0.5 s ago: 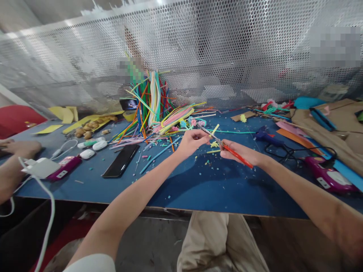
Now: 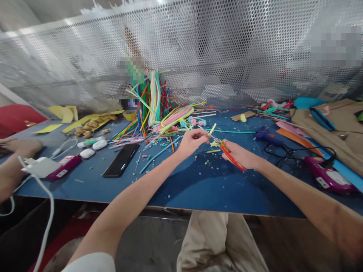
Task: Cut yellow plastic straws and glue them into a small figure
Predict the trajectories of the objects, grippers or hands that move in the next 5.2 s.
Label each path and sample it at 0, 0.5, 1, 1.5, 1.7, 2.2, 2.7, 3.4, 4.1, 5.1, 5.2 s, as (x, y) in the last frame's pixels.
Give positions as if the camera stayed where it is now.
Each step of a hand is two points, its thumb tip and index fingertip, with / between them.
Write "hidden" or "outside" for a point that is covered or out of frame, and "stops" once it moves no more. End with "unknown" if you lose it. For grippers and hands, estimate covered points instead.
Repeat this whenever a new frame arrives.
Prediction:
scissors with red and yellow handles: (222, 145) (228, 134) (248, 122) (254, 123) (251, 124) (246, 122) (254, 121) (252, 121) (240, 128) (243, 126) (244, 126)
short yellow straw piece: (213, 129) (223, 122) (223, 122) (223, 122) (223, 122) (223, 122) (226, 120) (230, 119) (221, 141) stops
left hand: (209, 138)/(209, 139) (211, 139)/(211, 140) (218, 132)/(218, 134) (230, 132)/(230, 134) (227, 136)/(226, 135) (211, 145)/(210, 146) (221, 122)/(219, 123) (226, 121)/(226, 119) (222, 143)/(218, 140) (221, 145)/(220, 141) (221, 146)/(221, 141)
right hand: (221, 152)/(227, 153) (224, 143)/(233, 142) (234, 128)/(243, 131) (233, 130)/(241, 131) (232, 130)/(241, 131) (232, 131)/(240, 130) (238, 127)/(247, 129) (234, 129)/(243, 128) (222, 139)/(231, 137) (224, 138)/(234, 136) (225, 138)/(235, 136)

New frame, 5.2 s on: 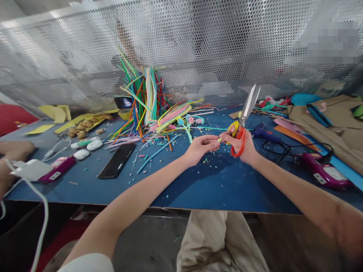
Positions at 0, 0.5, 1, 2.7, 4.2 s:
scissors with red and yellow handles: (242, 123) (240, 124) (236, 124) (221, 143) (237, 123)
short yellow straw piece: (220, 140) (220, 140) (216, 135) (213, 132) hidden
left hand: (219, 144)/(219, 140) (219, 143)/(218, 139) (216, 140)/(214, 136) (213, 139)/(209, 124) (203, 134)/(206, 132)
right hand: (222, 136)/(233, 134) (222, 137)/(231, 135) (225, 133)/(230, 136) (220, 157)/(222, 151) (229, 130)/(236, 133)

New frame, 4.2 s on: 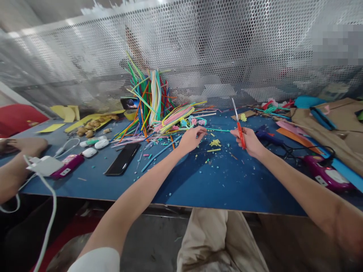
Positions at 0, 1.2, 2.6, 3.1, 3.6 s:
scissors with red and yellow handles: (239, 125) (239, 123) (231, 129) (232, 127) hidden
long bright yellow straw: hidden hidden hidden (170, 104) (221, 90)
left hand: (205, 135)/(208, 132) (203, 126)/(204, 125) (171, 113)/(167, 116) (169, 108)/(166, 114) (204, 111)/(205, 114)

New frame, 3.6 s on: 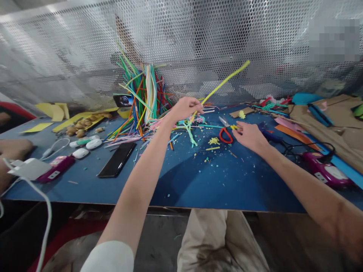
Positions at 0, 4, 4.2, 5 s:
long pale yellow straw: hidden hidden (165, 55) (263, 113)

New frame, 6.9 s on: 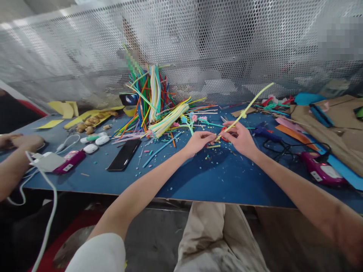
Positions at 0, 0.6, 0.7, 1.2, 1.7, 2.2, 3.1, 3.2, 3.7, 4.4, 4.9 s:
scissors with red and yellow handles: (227, 128) (227, 128) (227, 128) (230, 129) (237, 116) (242, 119) (234, 125) (232, 130) (227, 139) (225, 141) (223, 142)
long pale yellow straw: (246, 110) (242, 109) (233, 111) (212, 101) (211, 97) (236, 102) (215, 104) (203, 92) (231, 111) (233, 97) (238, 100)
left hand: (217, 136)/(218, 139) (221, 141)/(222, 142) (221, 140)/(221, 141) (215, 133)/(215, 133) (212, 130)/(212, 131) (221, 140)/(221, 140) (210, 128)/(212, 129) (208, 126)/(209, 127) (213, 133)/(213, 134) (213, 133)/(212, 136) (211, 134)/(210, 137)
right hand: (223, 134)/(224, 126) (222, 134)/(223, 131) (225, 132)/(222, 132) (232, 138)/(235, 129) (231, 128)/(233, 128) (224, 133)/(234, 131) (228, 135)/(235, 133) (228, 140)/(237, 136) (223, 149)/(229, 146) (220, 152)/(229, 149) (221, 150)/(228, 147)

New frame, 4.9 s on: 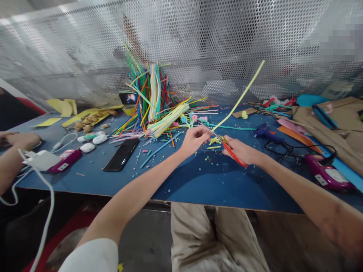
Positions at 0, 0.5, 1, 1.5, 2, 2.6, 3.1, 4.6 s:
scissors with red and yellow handles: (223, 143) (223, 142) (227, 132) (224, 132) (219, 135) (218, 135) (227, 126) (237, 124)
long pale yellow straw: (240, 99) (243, 101) (228, 123) (228, 123) (227, 123) (228, 122) (229, 122) (241, 113)
left hand: (212, 134)/(211, 137) (212, 133)/(210, 137) (212, 132)/(213, 133) (212, 139)/(213, 140) (211, 138)/(211, 138) (215, 142)/(215, 143) (216, 141)/(217, 142) (220, 140)/(222, 141)
right hand: (221, 152)/(229, 148) (223, 150)/(228, 149) (224, 140)/(231, 140) (225, 140)/(227, 136) (223, 141)/(221, 136) (223, 141)/(220, 136) (223, 136)/(227, 131) (223, 133)/(232, 131)

